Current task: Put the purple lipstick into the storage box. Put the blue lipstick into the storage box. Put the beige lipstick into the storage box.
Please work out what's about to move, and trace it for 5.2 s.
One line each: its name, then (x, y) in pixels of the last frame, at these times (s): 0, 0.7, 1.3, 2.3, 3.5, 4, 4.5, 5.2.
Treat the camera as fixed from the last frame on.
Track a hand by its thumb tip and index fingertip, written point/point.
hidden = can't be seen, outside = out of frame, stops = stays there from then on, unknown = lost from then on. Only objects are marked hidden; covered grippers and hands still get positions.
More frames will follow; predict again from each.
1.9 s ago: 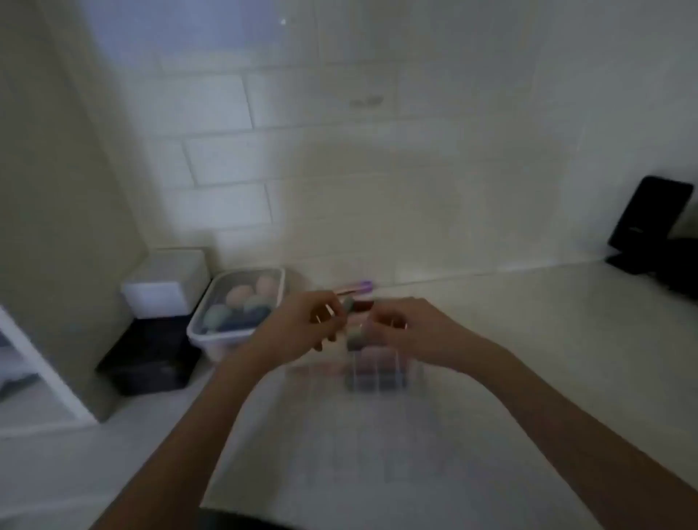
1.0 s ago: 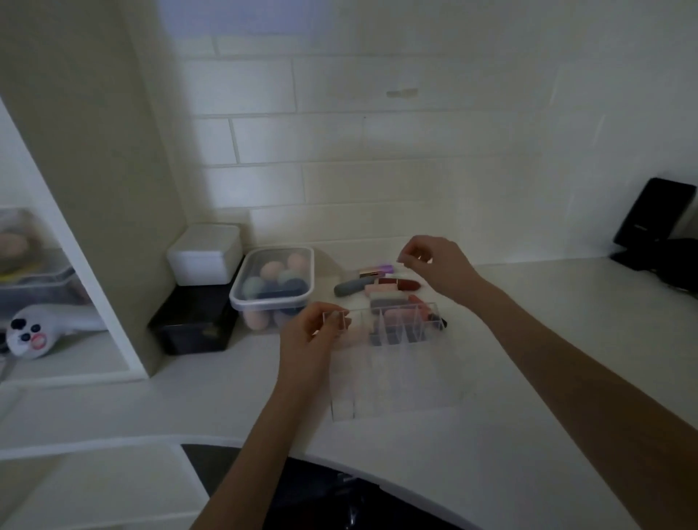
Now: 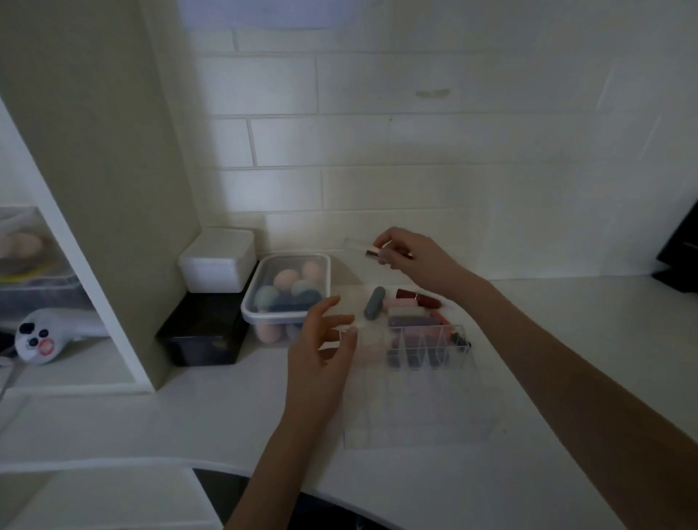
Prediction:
metallic purple lipstick: (365, 251) (365, 291) (349, 323) (353, 328) stops
gray-blue lipstick: (374, 303) (374, 303) (374, 303) (378, 292) (410, 255) (392, 303) (376, 344) (374, 352)
beige lipstick: (362, 357) (362, 357) hidden hidden hidden hidden hidden (379, 318)
left hand: (352, 325)/(341, 295) (331, 325)/(348, 311) (342, 343)/(356, 325) (390, 300)/(395, 270) (398, 273)/(415, 264) unknown
right hand: (382, 252)/(377, 251) (359, 283)/(369, 262) (345, 298)/(343, 300) (441, 295)/(435, 291) (420, 242)/(412, 238) (393, 296)/(384, 274) (369, 327)/(362, 312) (394, 284)/(386, 282)

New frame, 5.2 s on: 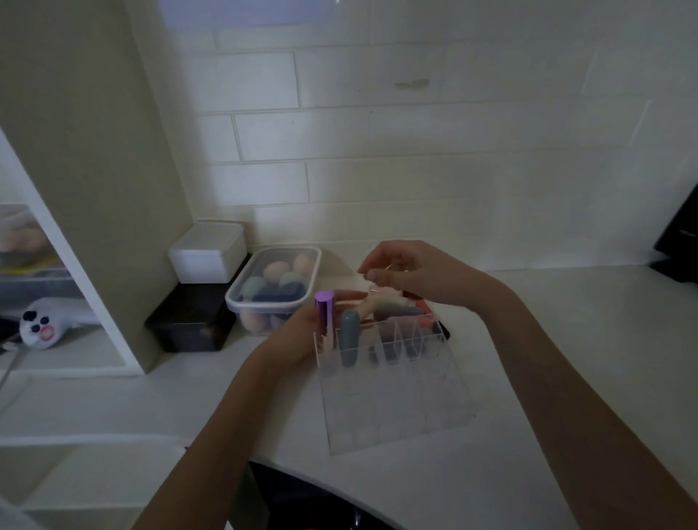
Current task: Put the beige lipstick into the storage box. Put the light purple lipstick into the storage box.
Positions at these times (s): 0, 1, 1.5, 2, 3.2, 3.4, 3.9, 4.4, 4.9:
beige lipstick: (358, 307) (383, 269) (364, 306) (371, 337) stops
light purple lipstick: hidden hidden hidden hidden (388, 272) (384, 261) (387, 267) (390, 318) (392, 338)
left hand: (358, 312)/(371, 305) (384, 299)/(391, 252) unknown
right hand: (367, 272)/(361, 271) (389, 250)/(384, 237) (362, 297)/(354, 276) (390, 263)/(385, 270) (394, 276)/(388, 264) (402, 258)/(394, 254) (398, 238)/(395, 235) (370, 291)/(395, 280) (376, 315)/(395, 299)

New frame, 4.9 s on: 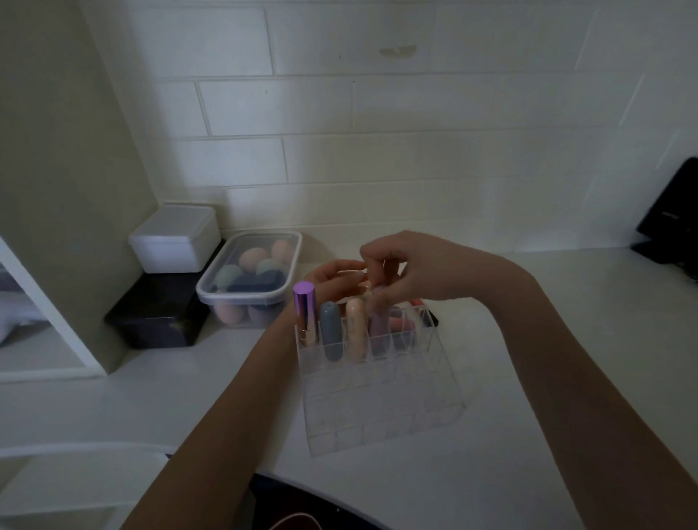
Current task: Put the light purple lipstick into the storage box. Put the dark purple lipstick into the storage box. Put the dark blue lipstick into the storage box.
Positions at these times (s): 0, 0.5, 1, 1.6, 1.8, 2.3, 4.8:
dark grayish purple lipstick: hidden hidden (372, 269) (363, 265) (364, 260) (388, 249) (402, 323)
left hand: (361, 279)/(366, 271) (359, 304)/(365, 291) (358, 279)/(359, 264) (344, 252)/(345, 253) (346, 250)/(341, 259) (363, 264)/(361, 254) (353, 269)/(368, 273)
right hand: (362, 305)/(382, 288) (405, 244)/(404, 268) (394, 265)/(394, 269) (372, 296)/(354, 251) (368, 282)/(361, 250) (391, 252)/(386, 232) (395, 304)/(383, 296)

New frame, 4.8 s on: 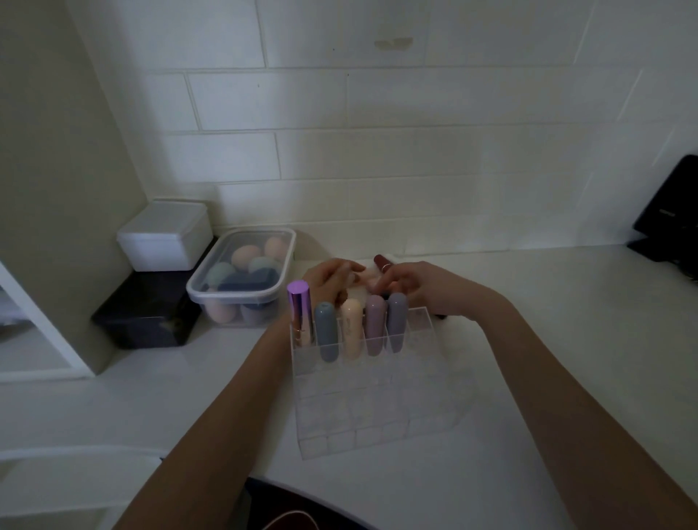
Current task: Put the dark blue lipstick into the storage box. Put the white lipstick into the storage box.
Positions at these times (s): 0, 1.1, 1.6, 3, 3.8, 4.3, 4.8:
dark blue lipstick: hidden hidden (370, 269) (419, 318) stops
white lipstick: hidden (405, 267) (405, 267) (405, 267) (401, 271) (392, 241) (361, 236)
left hand: (347, 267)/(363, 271) (375, 289)/(369, 280) (363, 294)/(374, 256) (352, 272)/(356, 250) (350, 272)/(355, 258) (316, 284)/(322, 285) (305, 332)/(312, 298)
right hand: (390, 303)/(377, 295) (364, 284)/(358, 286) (381, 251)/(378, 248) (419, 312)/(415, 302) (404, 275)/(393, 269) (388, 243)/(384, 231) (367, 227)/(398, 190)

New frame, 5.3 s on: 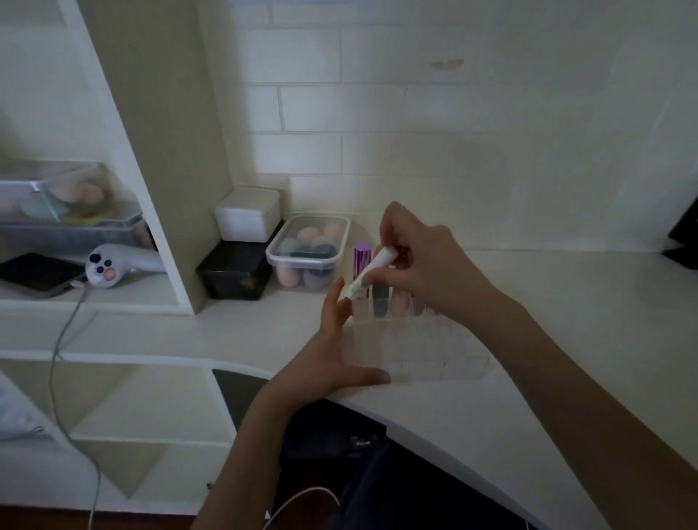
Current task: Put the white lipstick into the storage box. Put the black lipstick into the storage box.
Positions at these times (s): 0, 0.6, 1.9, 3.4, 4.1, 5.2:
white lipstick: (370, 273) (367, 298) (359, 304) stops
black-capped red lip gloss: (471, 291) (471, 291) (471, 291) (436, 211) (399, 260) (383, 306)
left hand: (395, 377)/(346, 275) (391, 369)/(350, 279) (368, 227)/(376, 218) (411, 213)/(424, 187) (328, 236)/(340, 243) (334, 267)/(347, 275)
right hand: (360, 280)/(387, 247) (358, 297)/(373, 283) (454, 266)/(451, 254) (432, 208)/(442, 202) (398, 254)/(403, 238) (376, 298)/(370, 275)

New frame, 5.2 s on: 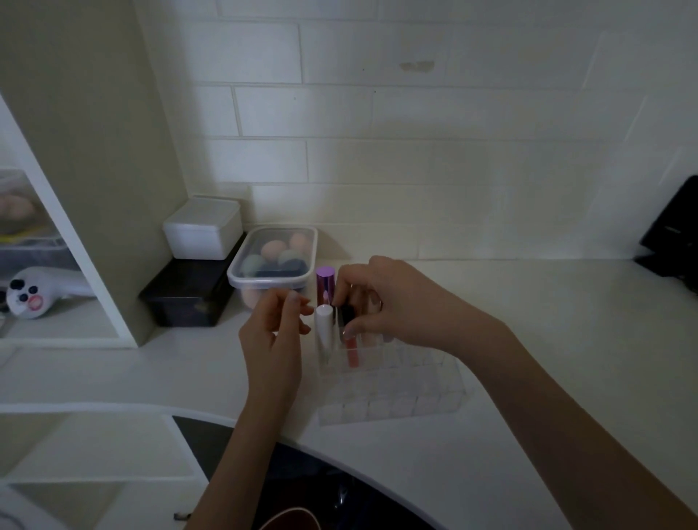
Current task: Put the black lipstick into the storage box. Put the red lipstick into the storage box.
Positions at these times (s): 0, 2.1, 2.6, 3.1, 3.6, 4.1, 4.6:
dark red lipstick: hidden hidden hidden (363, 289) (363, 274) (357, 257) (396, 209)
pink and coral lip gloss: hidden hidden hidden (414, 286) (416, 283) (431, 239) (444, 228)
left hand: (293, 296)/(309, 302) (387, 306)/(396, 275) unknown
right hand: (340, 331)/(334, 304) (430, 318)/(426, 318) (414, 313)/(402, 308) (424, 286)/(411, 286) (424, 287)/(411, 284) (434, 240)/(429, 245) (410, 209)/(397, 197)

